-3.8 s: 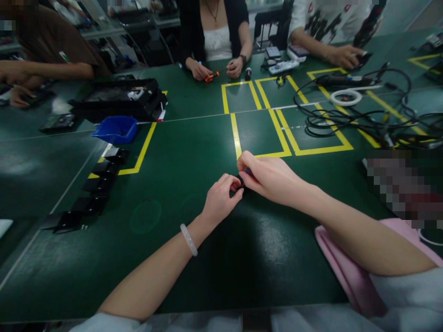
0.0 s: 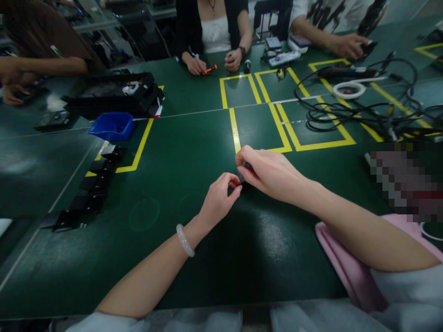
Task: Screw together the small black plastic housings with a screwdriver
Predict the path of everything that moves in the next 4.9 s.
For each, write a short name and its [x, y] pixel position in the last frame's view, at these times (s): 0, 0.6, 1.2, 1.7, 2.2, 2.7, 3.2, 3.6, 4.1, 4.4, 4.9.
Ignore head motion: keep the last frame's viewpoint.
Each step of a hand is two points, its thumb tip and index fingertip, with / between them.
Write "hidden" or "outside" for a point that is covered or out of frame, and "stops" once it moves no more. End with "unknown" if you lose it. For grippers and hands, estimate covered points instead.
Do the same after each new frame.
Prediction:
small purple-handled screwdriver: [248, 167] [248, 166] [248, 166] [254, 164] [241, 153] [242, 156] [249, 152] [252, 148] [254, 149] [261, 143] [270, 152]
black plastic housing cover: [240, 178] [240, 176] [240, 176] [242, 176] [243, 174] [243, 175] [243, 169] [242, 160] [245, 155] [248, 149] [257, 154]
left hand: [240, 187]/[239, 186] [240, 186]/[238, 186] [239, 186]/[239, 185] [240, 185]/[239, 185] [237, 185]/[238, 185] [236, 182]/[235, 183] [179, 171]/[178, 170] [105, 216]/[97, 217] [124, 202]/[113, 201] [206, 191]/[205, 180] [242, 189]/[242, 174]
right hand: [240, 169]/[239, 166] [239, 169]/[240, 167] [239, 168]/[240, 166] [239, 168]/[242, 165] [243, 176]/[234, 161] [248, 183]/[236, 166] [246, 176]/[242, 156] [248, 166]/[245, 150] [252, 155]/[249, 150] [254, 149]/[253, 145] [265, 154]/[263, 151]

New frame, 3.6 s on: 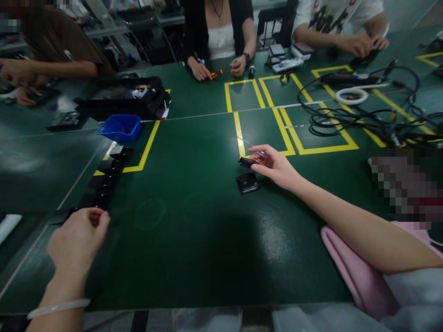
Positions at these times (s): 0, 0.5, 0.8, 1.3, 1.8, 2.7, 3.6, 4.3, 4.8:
small purple-handled screwdriver: [256, 150] [259, 151] [265, 146] [274, 155] [273, 157] [270, 160] [270, 158] [273, 159] [269, 153]
black plastic housing cover: [246, 162] [249, 157] [253, 151] [261, 157] [261, 159] [257, 163] [260, 161] [264, 160] [258, 164]
left hand: [111, 214]/[103, 215] [130, 201]/[119, 199] [210, 192]/[209, 181] [245, 191]/[246, 176] [243, 189]/[240, 175] [245, 191]/[238, 173] [244, 189]/[242, 170] [243, 194]/[243, 178] [242, 195]/[244, 177]
right hand: [253, 168]/[249, 153] [256, 157]/[253, 153] [259, 152]/[257, 147] [269, 156]/[267, 153] [269, 158]/[265, 155] [266, 162]/[262, 158] [269, 159]/[264, 158] [272, 157]/[266, 156] [266, 170]/[265, 157]

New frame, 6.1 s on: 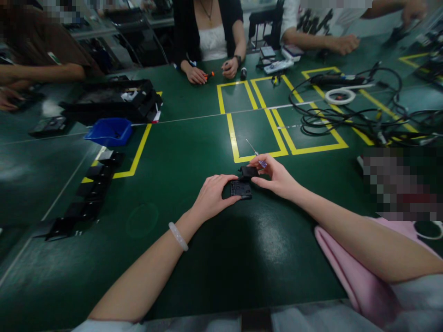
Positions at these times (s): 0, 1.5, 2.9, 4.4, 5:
small purple-handled screwdriver: [260, 159] [248, 171] [248, 173] [259, 155] [256, 156]
black plastic housing cover: [248, 172] [244, 186] [239, 183] [223, 168] [223, 170]
left hand: [239, 197]/[239, 180] [241, 194]/[243, 180] [239, 190]/[240, 176] [219, 169]/[223, 164] [226, 180]/[221, 167]
right hand: [253, 181]/[252, 165] [250, 206]/[241, 179] [251, 199]/[241, 177] [263, 157]/[254, 154] [262, 162]/[255, 156]

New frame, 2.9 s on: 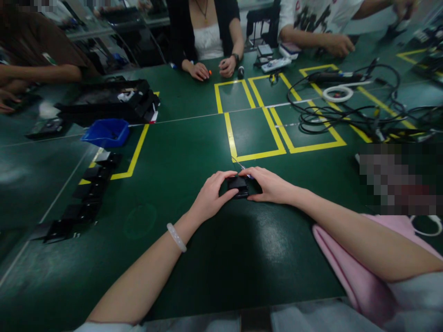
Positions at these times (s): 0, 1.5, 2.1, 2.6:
small purple-handled screwdriver: [246, 172] [257, 155] [254, 156] [255, 162]
black plastic housing cover: [237, 183] [221, 168] [220, 170] [234, 181]
left hand: [237, 190]/[238, 175] [216, 169]/[221, 164] [224, 180]/[219, 167] [241, 190]/[240, 173]
right hand: [249, 198]/[239, 177] [260, 157]/[252, 154] [260, 161]/[253, 156] [257, 166]/[256, 162]

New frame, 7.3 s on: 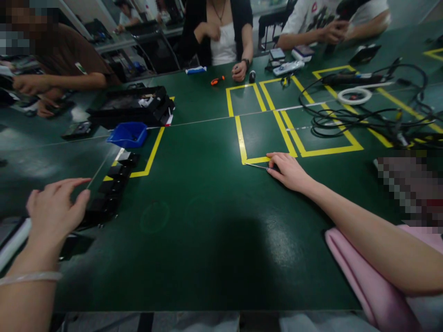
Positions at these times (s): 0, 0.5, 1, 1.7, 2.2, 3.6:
small black plastic housing: [127, 159] [127, 159] [127, 159] [145, 158] [211, 166] [243, 191]
left hand: [89, 190]/[89, 180] [100, 181]/[98, 170] [126, 161]/[122, 151] [143, 160]/[145, 151] [206, 171]/[213, 161] [242, 197]/[250, 184]

